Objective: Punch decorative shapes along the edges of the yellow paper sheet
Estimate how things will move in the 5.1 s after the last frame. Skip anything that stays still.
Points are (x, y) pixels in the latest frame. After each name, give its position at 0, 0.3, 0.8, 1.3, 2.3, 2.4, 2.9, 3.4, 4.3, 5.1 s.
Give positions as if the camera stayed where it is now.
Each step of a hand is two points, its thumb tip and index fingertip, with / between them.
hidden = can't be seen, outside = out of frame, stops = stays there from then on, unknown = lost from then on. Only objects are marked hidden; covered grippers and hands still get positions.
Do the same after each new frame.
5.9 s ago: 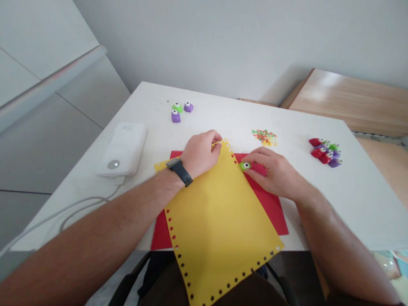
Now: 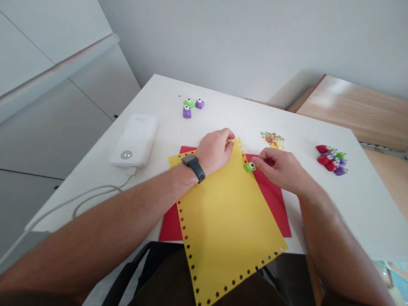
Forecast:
green craft punch: (249, 167) (249, 167) (249, 167) (249, 167) (249, 169) (250, 169) (249, 169) (248, 169) (249, 167) (256, 159)
left hand: (231, 143)/(234, 140) (231, 143)/(235, 140) (231, 143)/(235, 139) (231, 143)/(235, 140) (254, 157)/(254, 154) (256, 162)/(255, 163) (256, 164)/(249, 168) (254, 164)/(246, 168) (239, 151)/(240, 149) (237, 157)/(238, 148)
right hand: (253, 159)/(261, 168) (251, 161)/(259, 171) (251, 162)/(259, 171) (250, 162)/(258, 169) (250, 162)/(258, 171) (251, 163)/(257, 171) (250, 164)/(254, 173) (249, 163)/(250, 172) (250, 161)/(259, 173) (258, 161)/(256, 158)

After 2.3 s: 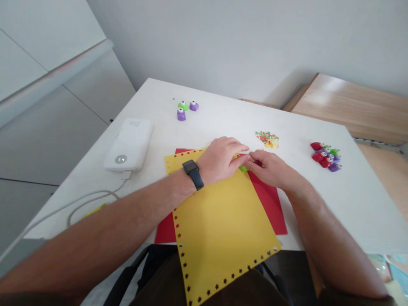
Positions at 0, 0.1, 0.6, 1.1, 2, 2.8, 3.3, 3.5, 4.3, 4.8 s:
green craft punch: (244, 168) (244, 168) (244, 169) (243, 168) (244, 167) (251, 159) (256, 154) stops
left hand: (247, 156)/(248, 154) (250, 161)/(249, 162) (250, 164)/(244, 167) (249, 164)/(241, 168) (233, 151)/(235, 149) (232, 157)/(232, 148) (229, 157)/(233, 143) (224, 150)/(231, 141) stops
right hand: (245, 162)/(253, 170) (246, 163)/(252, 170) (245, 163)/(250, 173) (245, 163)/(245, 171) (245, 161)/(254, 173) (252, 161)/(251, 158) (256, 156)/(257, 153) (257, 157)/(256, 148) (248, 165)/(244, 169) (252, 164)/(247, 168)

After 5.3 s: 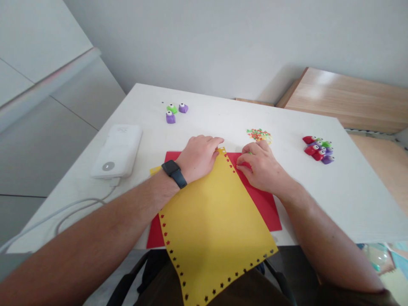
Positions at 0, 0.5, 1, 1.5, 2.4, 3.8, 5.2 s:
green craft punch: (248, 152) (248, 152) (248, 152) (248, 152) (248, 152) (238, 166) (238, 167)
left hand: (216, 150)/(223, 143) (216, 151)/(223, 144) (216, 151)/(223, 143) (216, 151)/(223, 144) (217, 150)/(223, 144) (210, 143)/(218, 137) (210, 143)/(218, 137)
right hand: (240, 164)/(238, 167) (240, 165)/(239, 169) (241, 164)/(239, 166) (244, 158)/(241, 161) (261, 139)/(262, 139) (242, 169)/(238, 165) (242, 170)/(237, 166)

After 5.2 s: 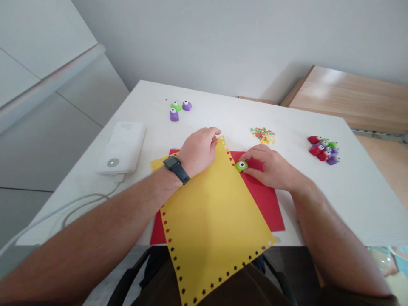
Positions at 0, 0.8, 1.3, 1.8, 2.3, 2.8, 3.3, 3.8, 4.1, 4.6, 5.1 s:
left hand: (214, 141)/(221, 136) (214, 140)/(220, 134) (214, 140)/(220, 133) (214, 140)/(220, 132) (214, 140)/(220, 133) (214, 140)/(221, 134) (222, 150)/(223, 144) (227, 158)/(225, 154) (227, 158)/(225, 153) (228, 158)/(226, 154) (230, 160)/(227, 154)

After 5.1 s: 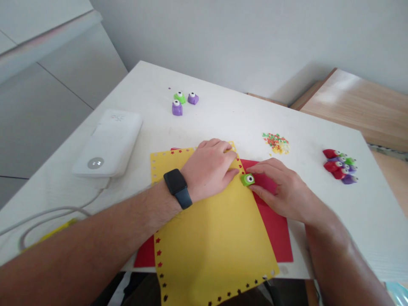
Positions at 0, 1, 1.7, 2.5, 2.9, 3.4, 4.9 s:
left hand: (239, 169)/(235, 162) (240, 177)/(239, 166) (244, 188)/(241, 174) (245, 188)/(242, 177) (245, 187)/(242, 171) (244, 187)/(241, 171) (254, 185)/(249, 181)
right hand: (253, 185)/(247, 176) (254, 185)/(249, 178) (254, 185)/(248, 179) (255, 185)/(249, 178) (254, 186)/(249, 177) (253, 186)/(249, 179) (250, 175)/(257, 185)

